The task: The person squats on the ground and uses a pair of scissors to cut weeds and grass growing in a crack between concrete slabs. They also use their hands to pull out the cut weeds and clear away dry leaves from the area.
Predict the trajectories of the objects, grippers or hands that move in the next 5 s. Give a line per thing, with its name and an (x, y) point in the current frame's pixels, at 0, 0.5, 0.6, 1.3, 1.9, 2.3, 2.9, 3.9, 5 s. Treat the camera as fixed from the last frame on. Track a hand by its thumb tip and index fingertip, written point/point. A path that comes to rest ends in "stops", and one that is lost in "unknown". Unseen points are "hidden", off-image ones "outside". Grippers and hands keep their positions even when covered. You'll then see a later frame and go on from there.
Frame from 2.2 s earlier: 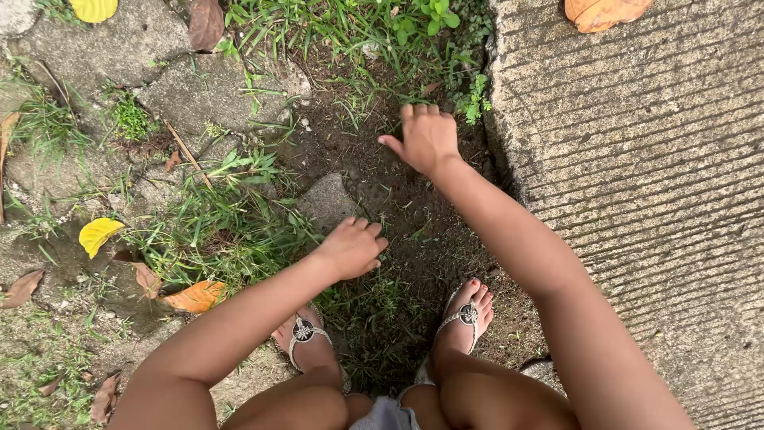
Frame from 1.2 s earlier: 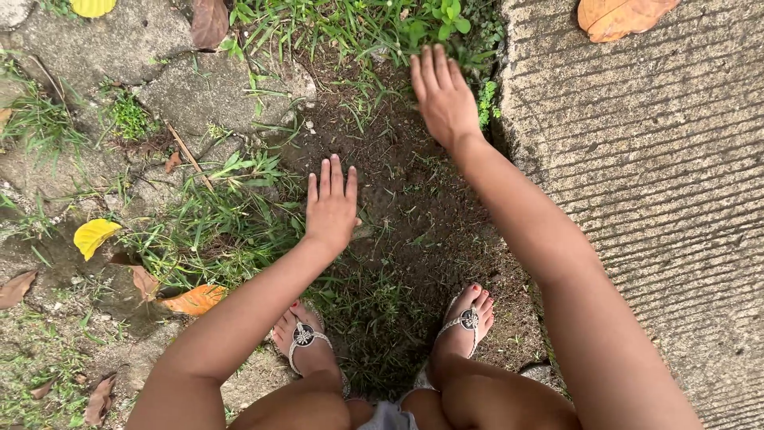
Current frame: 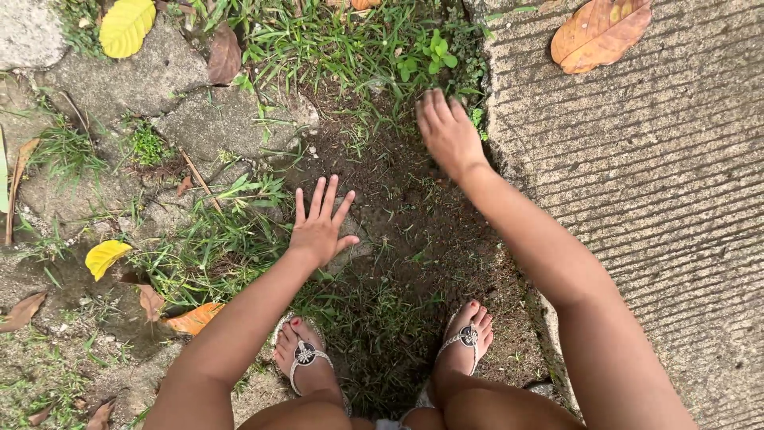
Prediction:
left hand: (359, 233)/(351, 192) (359, 232)/(350, 189) (363, 227)/(353, 184) (420, 186)/(433, 168) (380, 136)/(380, 134) (405, 149)/(393, 129) (400, 148)/(395, 144) (388, 213)/(375, 185) (369, 136)/(365, 120)
right hand: (445, 139)/(420, 104) (446, 111)/(444, 103) (449, 115)/(445, 109) (421, 193)/(416, 188) (476, 189)/(474, 159) (458, 168)/(458, 166) (473, 172)/(474, 169) (481, 163)/(480, 157) (399, 242)/(415, 238)

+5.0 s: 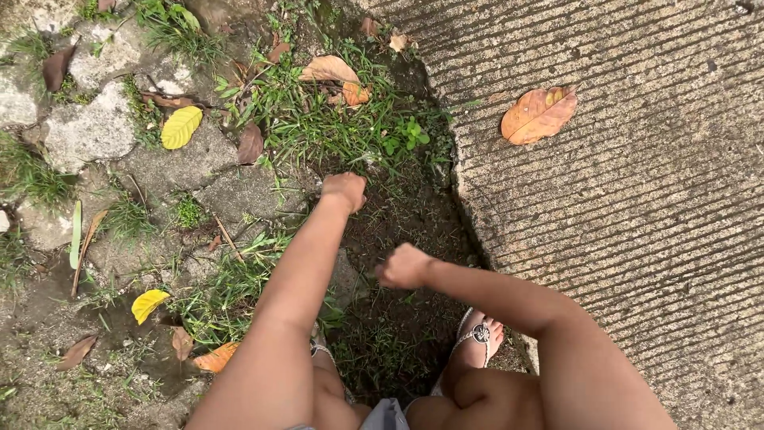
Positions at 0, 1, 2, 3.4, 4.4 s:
broad-leaved green weed sprig: (409, 133) (409, 133) (409, 133) (397, 142) hidden
left hand: (361, 199)/(359, 189) (348, 196)/(338, 198) (346, 180)/(344, 183) (346, 151)/(347, 148) (350, 153)/(348, 147)
right hand: (383, 277)/(398, 275) (419, 231)/(420, 229) (434, 206)/(435, 211) (411, 141)/(415, 135) (359, 221)/(364, 219)

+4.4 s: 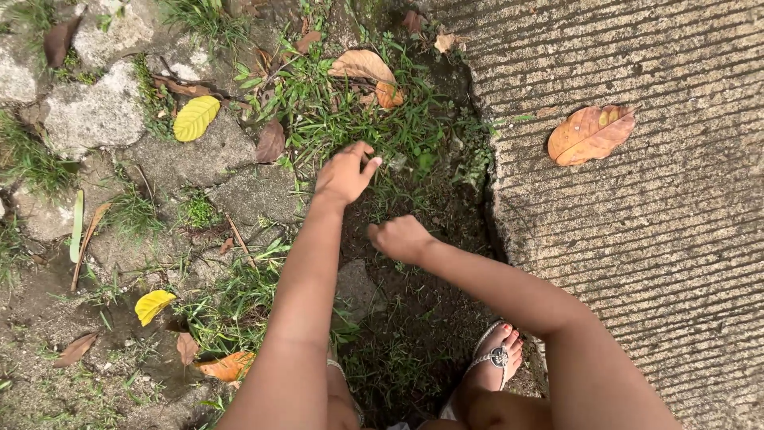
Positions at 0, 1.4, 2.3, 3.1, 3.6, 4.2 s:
left hand: (372, 163)/(370, 155) (439, 163)/(440, 161) (458, 162)/(453, 165) (382, 121)/(384, 116) (375, 163)/(372, 159) (347, 165)/(360, 175)
right hand: (376, 238)/(381, 235) (482, 254)/(478, 248) (474, 136)/(473, 137) (396, 204)/(402, 202) (426, 152)/(434, 139) (426, 127)/(427, 118)

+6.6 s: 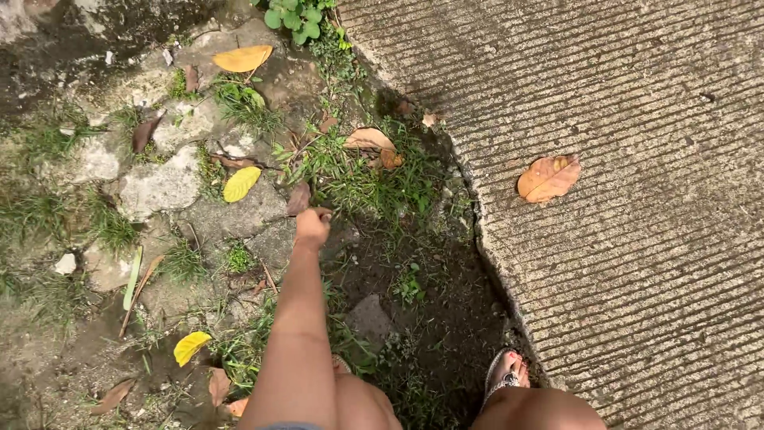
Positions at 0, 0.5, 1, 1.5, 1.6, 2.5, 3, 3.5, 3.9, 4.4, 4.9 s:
black-handled scissors: hidden (392, 210) (398, 235) (428, 221) (422, 218) (415, 211) (420, 246) (423, 252) (413, 247) (407, 250) (389, 226)
left hand: (330, 218)/(334, 218) (322, 181)/(314, 169) (402, 192)/(410, 179) (386, 182)/(382, 185) (389, 183)/(384, 184) (367, 180)/(370, 180) (316, 247)/(315, 242) (392, 226)/(394, 218) (362, 223)/(360, 223) (364, 218)/(365, 209) (366, 210)/(366, 209)
right hand: (673, 393)/(662, 370) (409, 239)/(397, 213) (408, 250)/(409, 227) (427, 247)/(442, 230) (422, 243)/(441, 226) (415, 234)/(434, 213) (425, 269)/(440, 245) (430, 273)/(439, 255) (425, 267)/(431, 245) (420, 269)/(424, 249) (401, 242)/(402, 225)

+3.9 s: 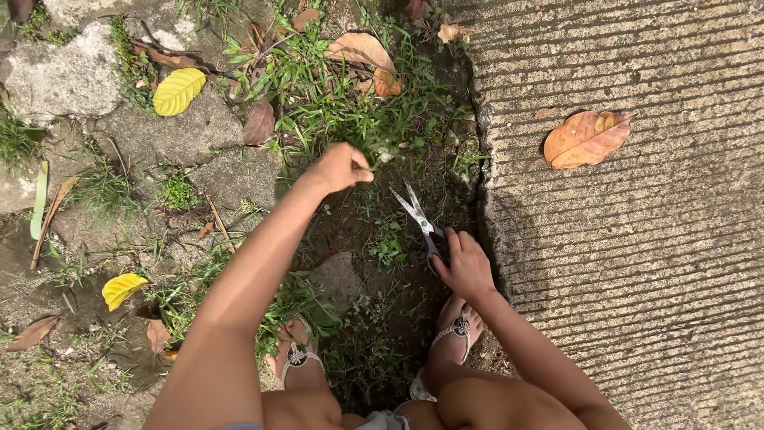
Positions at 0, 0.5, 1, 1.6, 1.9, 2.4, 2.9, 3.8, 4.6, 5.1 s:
black-handled scissors: (426, 227) (418, 229) (398, 193) (413, 233) (409, 237) (413, 237) (428, 221) (452, 212) (508, 214) (502, 216)
left hand: (364, 184)/(361, 185) (368, 183)/(371, 167) (371, 161)/(371, 159) (323, 203)/(330, 178) (355, 210)/(364, 204) (314, 224)/(306, 222) (367, 204)/(376, 194) (350, 275)/(347, 269) (425, 259)/(430, 236) (426, 194)/(420, 189)
right hand: (436, 256)/(449, 230) (429, 258)/(439, 233) (411, 218)/(417, 194) (421, 266)/(428, 234) (420, 270)/(431, 235) (424, 265)/(434, 231) (431, 252)/(447, 230) (454, 247)/(461, 222) (491, 242)/(508, 224) (487, 242)/(504, 223)

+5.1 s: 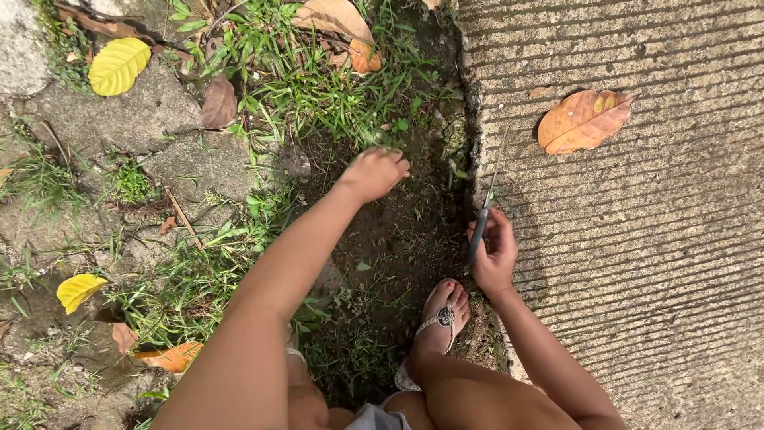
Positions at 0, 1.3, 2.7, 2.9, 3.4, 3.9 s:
black-handled scissors: (487, 202) (444, 238) (407, 207) (408, 206) (416, 212) (411, 262)
left hand: (404, 175)/(398, 169) (420, 160)/(420, 159) (363, 173)/(371, 152) (365, 170)/(370, 153) (362, 179)/(366, 165) (374, 169)/(386, 157)
right hand: (470, 230)/(488, 209) (445, 272)/(464, 250) (410, 240)/(429, 217) (412, 233)/(425, 212) (425, 235)/(415, 237) (430, 294)/(421, 273)

